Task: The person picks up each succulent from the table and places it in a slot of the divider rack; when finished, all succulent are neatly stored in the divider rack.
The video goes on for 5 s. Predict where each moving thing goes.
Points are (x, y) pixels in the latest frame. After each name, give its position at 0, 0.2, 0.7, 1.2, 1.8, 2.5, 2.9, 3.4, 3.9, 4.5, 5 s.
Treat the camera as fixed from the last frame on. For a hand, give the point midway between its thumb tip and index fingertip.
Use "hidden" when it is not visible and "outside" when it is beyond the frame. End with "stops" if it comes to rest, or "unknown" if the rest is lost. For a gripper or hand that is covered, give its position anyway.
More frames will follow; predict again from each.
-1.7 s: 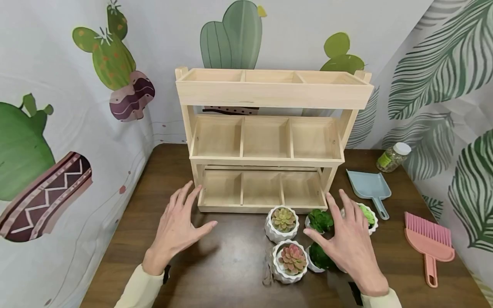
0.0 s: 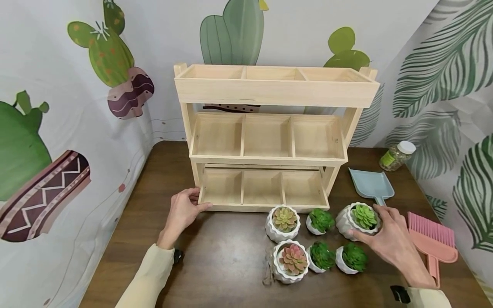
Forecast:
light green succulent in white ribbed pot: (358, 221) (358, 220) (358, 220) (358, 220) (359, 215) (344, 202) (334, 195) (324, 189) (318, 187) (312, 184) (305, 182)
right hand: (365, 218) (365, 218) (365, 217) (363, 218) (366, 214) (351, 202) (342, 194) (332, 189) (324, 186) (319, 182) (311, 181)

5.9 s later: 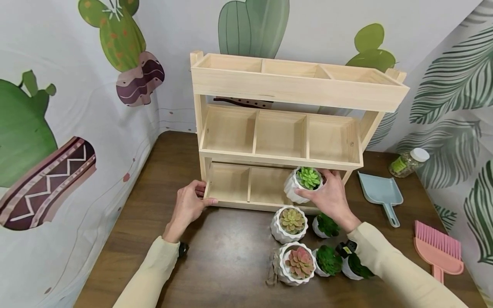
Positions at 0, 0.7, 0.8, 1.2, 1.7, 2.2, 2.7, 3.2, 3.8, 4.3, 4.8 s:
light green succulent in white ribbed pot: (304, 184) (285, 183) (283, 182) (271, 182) (254, 181) (238, 180) (229, 179) stops
right hand: (306, 177) (287, 177) (285, 177) (272, 178) (254, 178) (238, 177) (228, 175) (228, 176) (226, 178) (236, 181) (260, 189)

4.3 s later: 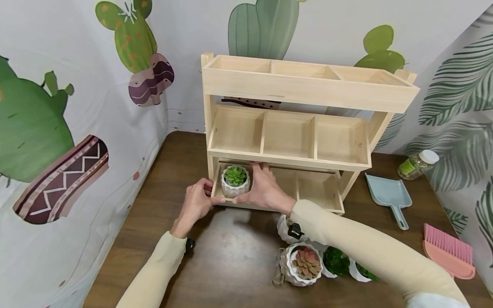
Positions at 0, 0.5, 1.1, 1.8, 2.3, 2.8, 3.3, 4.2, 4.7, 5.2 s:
olive succulent in white ribbed pot: (287, 229) (287, 229) (287, 229) (299, 223) (298, 223) (297, 224) (300, 222) (300, 211) (297, 203) (294, 193)
right hand: (244, 181) (267, 189) (301, 209) (298, 220) (297, 222) (298, 221) (299, 221) (299, 208) (296, 199) (294, 189)

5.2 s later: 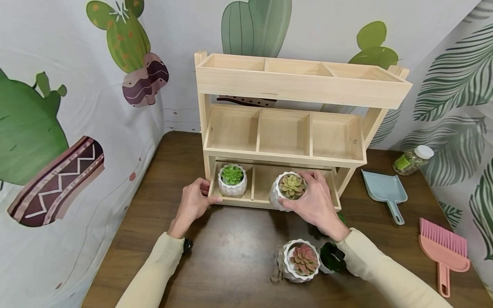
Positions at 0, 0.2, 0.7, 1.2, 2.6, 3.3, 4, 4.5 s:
olive succulent in white ribbed pot: (289, 191) (286, 189) (280, 184) (277, 181) stops
right hand: (290, 186) (288, 184) (282, 180) (279, 178) (274, 176) (274, 177) (284, 180) (310, 196)

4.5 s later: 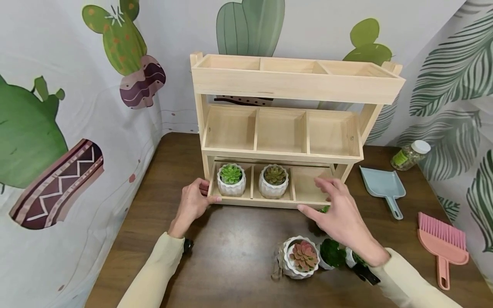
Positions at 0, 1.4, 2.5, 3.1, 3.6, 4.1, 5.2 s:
dark green succulent in small white pot: (356, 258) (362, 256) (364, 252) (367, 235) (356, 208) (338, 191) (316, 180)
right hand: (308, 193) (362, 256) (363, 253) (365, 235) (354, 208) (336, 192) (314, 179)

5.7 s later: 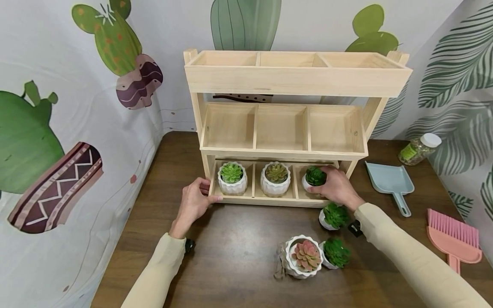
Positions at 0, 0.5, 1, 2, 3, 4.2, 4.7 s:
right hand: (313, 178) (314, 179) (317, 178) (319, 233) (304, 256) stops

